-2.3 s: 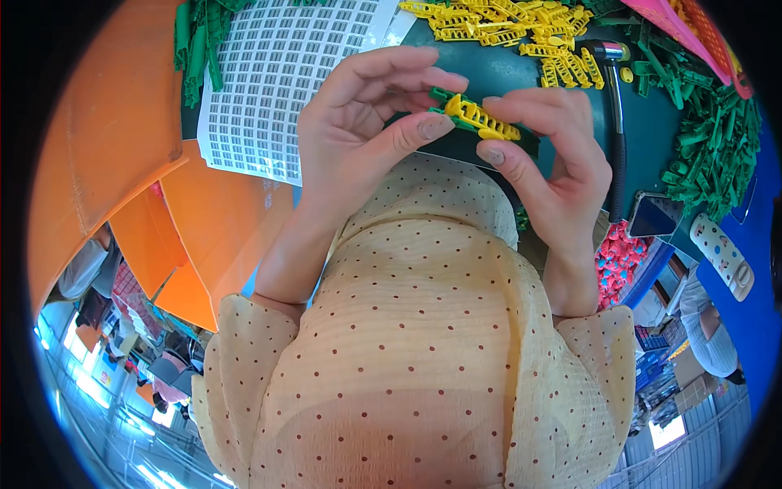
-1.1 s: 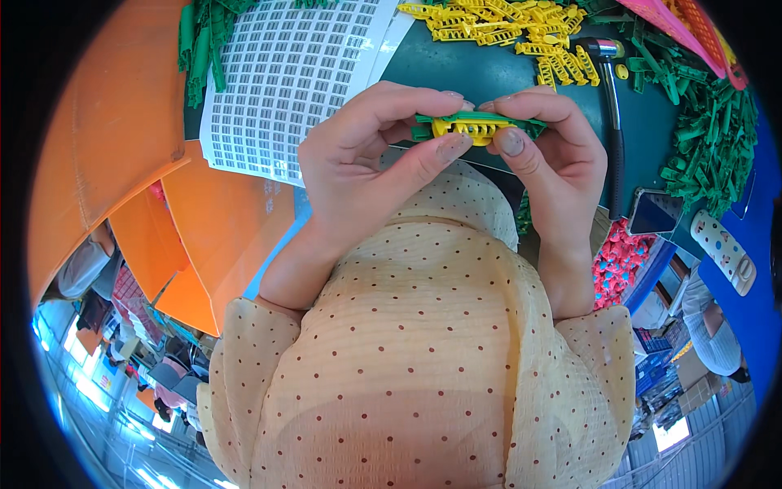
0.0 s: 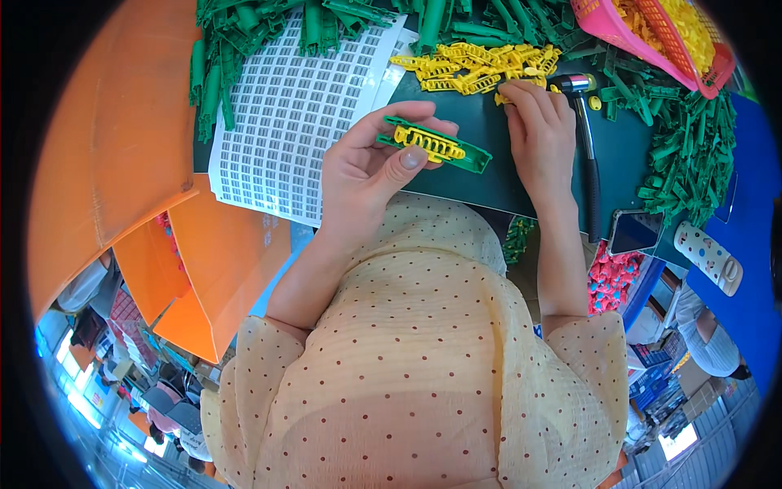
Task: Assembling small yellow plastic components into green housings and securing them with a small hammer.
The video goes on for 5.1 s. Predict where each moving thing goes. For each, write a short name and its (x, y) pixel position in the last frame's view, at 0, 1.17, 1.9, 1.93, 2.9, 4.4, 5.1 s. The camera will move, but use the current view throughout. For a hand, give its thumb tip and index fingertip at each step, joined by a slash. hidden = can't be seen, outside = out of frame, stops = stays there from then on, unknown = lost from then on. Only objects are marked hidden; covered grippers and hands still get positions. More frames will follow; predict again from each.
green housing half: (440, 145) (454, 150) (455, 152) (454, 151) (469, 175) (434, 159) (441, 191)
yellow ladder-shaped insert: (429, 144) (446, 149) (445, 151) (445, 150) (451, 162) (427, 146) (442, 171)
green housing half: hidden hidden hidden hidden (456, 132) (443, 149) (440, 174)
left hand: (425, 147)/(428, 107) (446, 156)/(441, 118) (443, 156)/(435, 110) (443, 156)/(434, 108) (429, 150)/(434, 119) (430, 169)/(409, 124) (457, 207)/(448, 158)
right hand: (516, 106)/(508, 89) (614, 117)/(622, 113) (632, 112)/(638, 102) (636, 117)/(643, 105) (479, 155)/(486, 124) (454, 188)/(461, 156) (459, 201)/(476, 166)

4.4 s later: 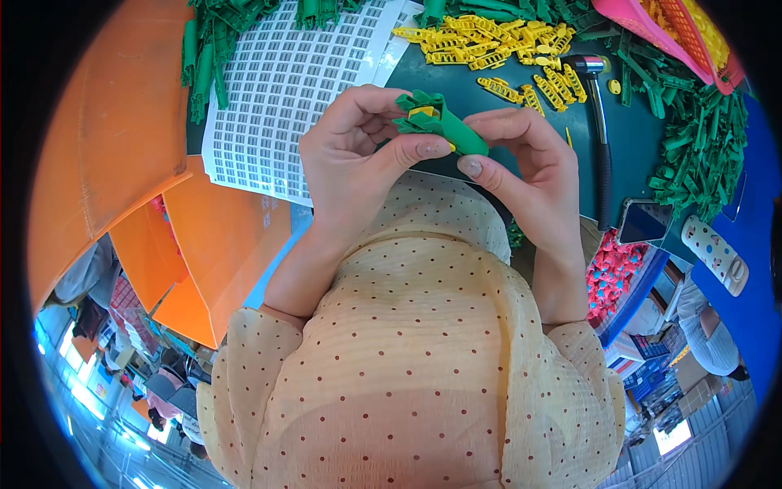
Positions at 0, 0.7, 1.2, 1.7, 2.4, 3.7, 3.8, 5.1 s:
green housing half: (440, 134) (448, 169) (451, 176) (466, 175) (483, 174) (456, 139) (457, 138) hidden
yellow ladder-shaped insert: (433, 120) (449, 147) (462, 169) (480, 173) hidden hidden hidden hidden
green housing half: (450, 123) (448, 150) (473, 167) (491, 176) (495, 165) (458, 133) (460, 132) hidden
round yellow cap: (615, 87) (615, 87) (615, 87) (615, 87) (615, 87) (612, 88) (610, 88) (482, 133)
left hand: (436, 145)/(413, 96) (465, 186)/(457, 132) (451, 173)/(468, 135) (448, 173)/(475, 137) (470, 188)/(475, 145) (452, 141)/(469, 105) (453, 141)/(470, 107) (466, 144)/(479, 117)
right hand: (461, 166)/(470, 132) (467, 180)/(487, 142) (462, 190)/(468, 148) (475, 199)/(482, 154) (480, 195)/(505, 159) (614, 95)/(618, 80) (614, 94)/(618, 80) (481, 147)/(484, 119)

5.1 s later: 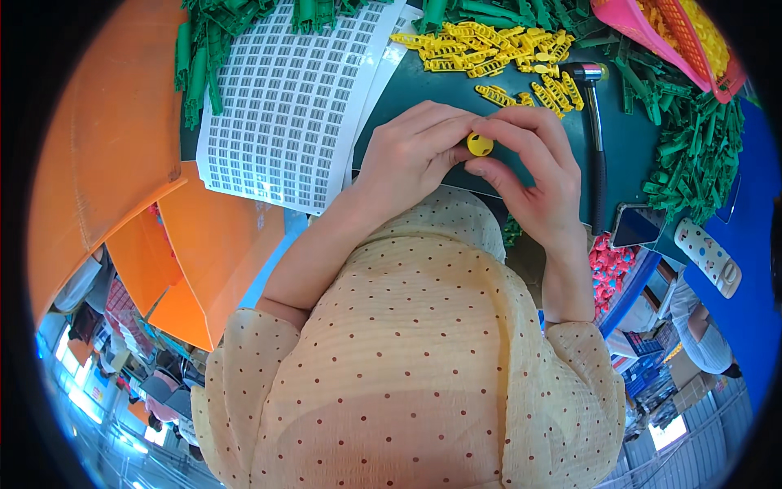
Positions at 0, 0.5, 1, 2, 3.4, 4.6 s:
green housing half: hidden hidden (467, 143) (469, 143) outside hidden
green housing half: hidden hidden (469, 139) (471, 139) outside hidden
small hammer: (596, 136) (596, 136) (596, 136) (627, 255) (606, 137) (606, 137)
left hand: (463, 150)/(477, 124) (453, 151)/(475, 126) (460, 149)/(483, 126) (471, 155)/(488, 129) (415, 56)/(418, 38) (407, 0)/outside
right hand: (479, 155)/(482, 128) (475, 159)/(472, 129) (507, 151)/(520, 106) (564, 251)/(568, 202) (554, 200)/(559, 175) (500, 168)/(498, 149)

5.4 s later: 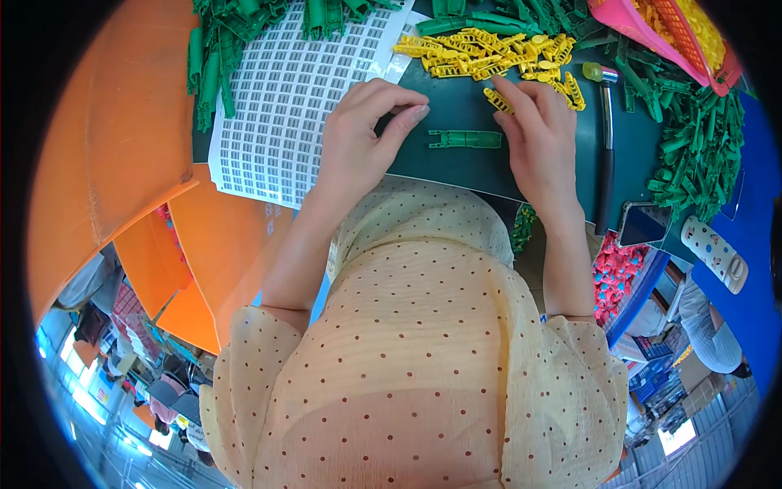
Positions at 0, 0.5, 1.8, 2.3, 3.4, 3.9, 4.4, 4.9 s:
green housing half: (466, 139) (466, 139) (466, 139) (466, 139) (457, 137) (455, 137) (448, 111) (413, 88)
yellow ladder-shaped insert: (500, 101) (474, 130) (477, 125) (469, 138) (463, 142) (461, 141) (443, 114) (407, 88)
left hand: (421, 114)/(420, 104) (450, 132)/(447, 118) (455, 140)/(455, 121) (441, 147)/(442, 119) (443, 151)/(440, 145) (446, 151)/(443, 145) (421, 129)/(425, 119) (367, 15)/outside
right hand: (503, 115)/(498, 83) (470, 146)/(477, 108) (481, 138)/(490, 107) (480, 152)/(474, 128) (473, 153)/(469, 135) (474, 155)/(472, 141) (523, 123)/(528, 106) (526, 119)/(527, 91)

